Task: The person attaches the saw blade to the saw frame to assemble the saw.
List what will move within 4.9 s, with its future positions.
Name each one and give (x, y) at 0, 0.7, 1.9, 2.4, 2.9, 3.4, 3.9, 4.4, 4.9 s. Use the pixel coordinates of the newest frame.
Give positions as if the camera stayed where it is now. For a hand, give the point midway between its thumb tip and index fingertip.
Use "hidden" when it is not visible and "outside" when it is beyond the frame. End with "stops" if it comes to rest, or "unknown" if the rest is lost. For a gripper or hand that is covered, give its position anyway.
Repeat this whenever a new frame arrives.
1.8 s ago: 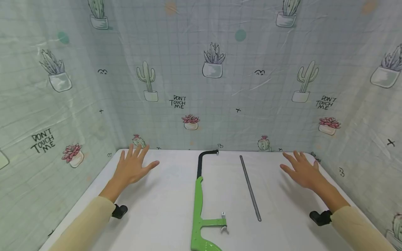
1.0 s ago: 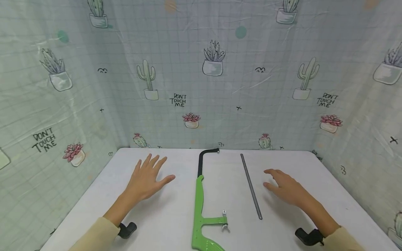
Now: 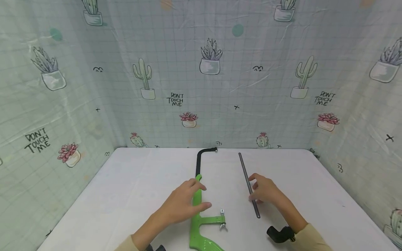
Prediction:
gray metal saw blade: (249, 185) (248, 184) (247, 185) (244, 183) (242, 181) (236, 176) (229, 175) (225, 177) (224, 178)
left hand: (207, 198) (216, 221) (211, 225) stops
right hand: (249, 191) (248, 191) (248, 194) (245, 192) (242, 188) (237, 186) (231, 186) (228, 189) (227, 190)

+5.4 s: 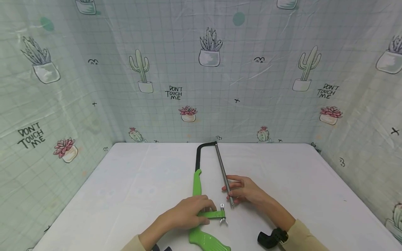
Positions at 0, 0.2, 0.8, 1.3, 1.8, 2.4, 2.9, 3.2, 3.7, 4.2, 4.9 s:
right hand: (227, 185) (228, 185) (227, 185) (225, 187) (221, 192) (220, 195) (220, 194) (220, 194) (220, 196) (224, 198) (227, 218)

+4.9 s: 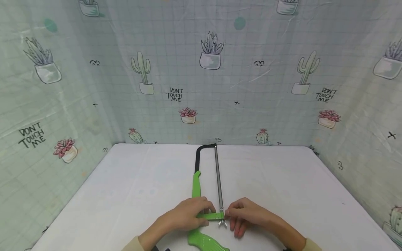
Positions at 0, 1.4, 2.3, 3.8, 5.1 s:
right hand: (226, 219) (225, 227) stops

